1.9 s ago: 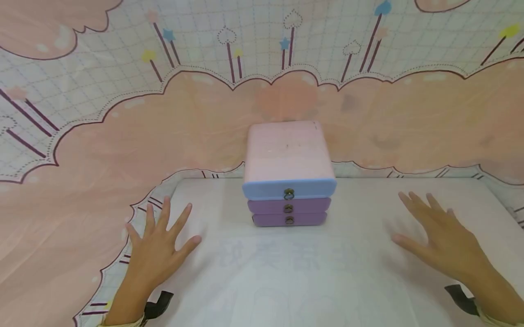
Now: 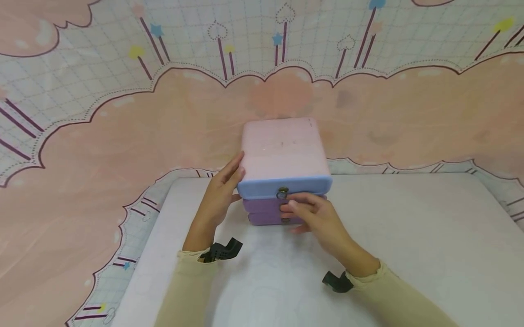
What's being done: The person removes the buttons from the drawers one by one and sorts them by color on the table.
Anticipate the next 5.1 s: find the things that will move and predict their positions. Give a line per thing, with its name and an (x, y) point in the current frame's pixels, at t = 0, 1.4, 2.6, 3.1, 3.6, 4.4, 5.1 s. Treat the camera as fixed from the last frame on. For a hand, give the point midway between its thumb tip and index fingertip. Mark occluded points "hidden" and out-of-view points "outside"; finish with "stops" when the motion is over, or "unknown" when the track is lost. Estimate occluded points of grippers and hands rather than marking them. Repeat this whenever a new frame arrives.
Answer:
blue drawer: (284, 187) (284, 190) (286, 204) (285, 208) (286, 212) stops
right hand: (281, 202) (279, 207) (280, 229) (279, 239) (280, 249) (292, 252) (318, 206)

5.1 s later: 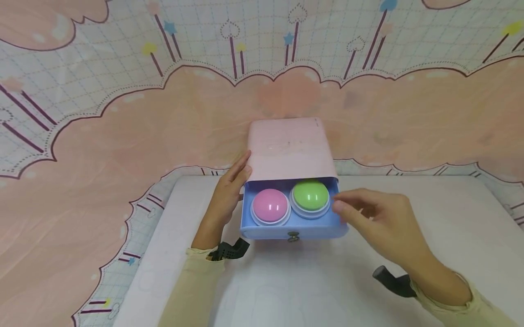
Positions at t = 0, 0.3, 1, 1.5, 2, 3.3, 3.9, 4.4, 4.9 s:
green dome button: (310, 197) (310, 197) (310, 197) (310, 200) (310, 201) (329, 194) (359, 181) (367, 178) (363, 185)
right hand: (327, 204) (315, 192) (297, 199) (298, 203) (298, 203) (319, 191) (353, 179) (361, 176) (357, 184)

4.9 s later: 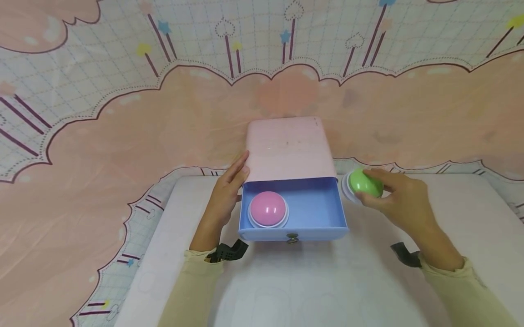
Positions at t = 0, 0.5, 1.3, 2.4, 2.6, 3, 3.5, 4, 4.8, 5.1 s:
green dome button: (363, 185) (358, 200) (352, 211) (351, 214) stops
right hand: (357, 184) (351, 199) (343, 211) (341, 213) (341, 212) (342, 209) (347, 197) (321, 193) (278, 197) (264, 201)

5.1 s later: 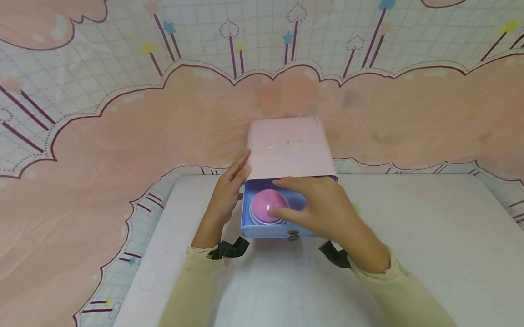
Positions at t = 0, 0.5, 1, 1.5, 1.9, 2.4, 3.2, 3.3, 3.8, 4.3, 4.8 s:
pink dome button: (269, 207) (269, 207) (268, 206) (269, 208) (271, 206) (279, 202) (290, 198) (292, 198) (306, 193) (326, 187) (349, 181)
right hand: (266, 198) (253, 201) (254, 206) (256, 208) (258, 205) (266, 198) (276, 195) (278, 194) (294, 188) (315, 182) (338, 176)

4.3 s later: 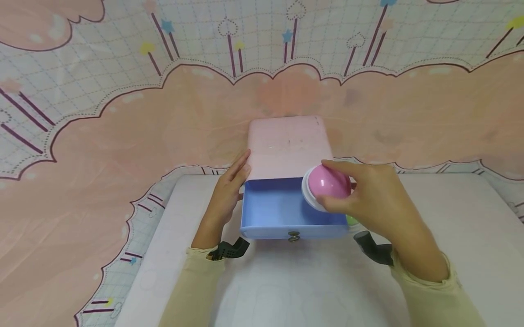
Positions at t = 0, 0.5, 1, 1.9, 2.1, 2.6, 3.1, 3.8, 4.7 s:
pink dome button: (327, 187) (350, 181) (373, 180) (380, 204) (379, 210) (371, 230) (365, 240) (360, 246) (357, 248)
right hand: (315, 183) (338, 176) (363, 175) (373, 201) (371, 209) (361, 227) (354, 237) (348, 243) (345, 245)

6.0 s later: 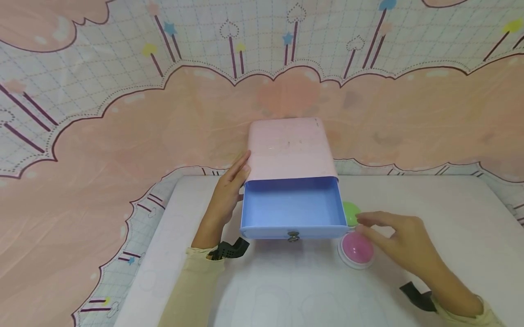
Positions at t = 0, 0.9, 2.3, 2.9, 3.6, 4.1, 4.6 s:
blue drawer: (293, 210) (293, 210) (292, 199) (292, 195) (292, 195) (291, 195) (292, 190)
right hand: (351, 224) (338, 231) (333, 200) (331, 193) (292, 214) (283, 215) (283, 206)

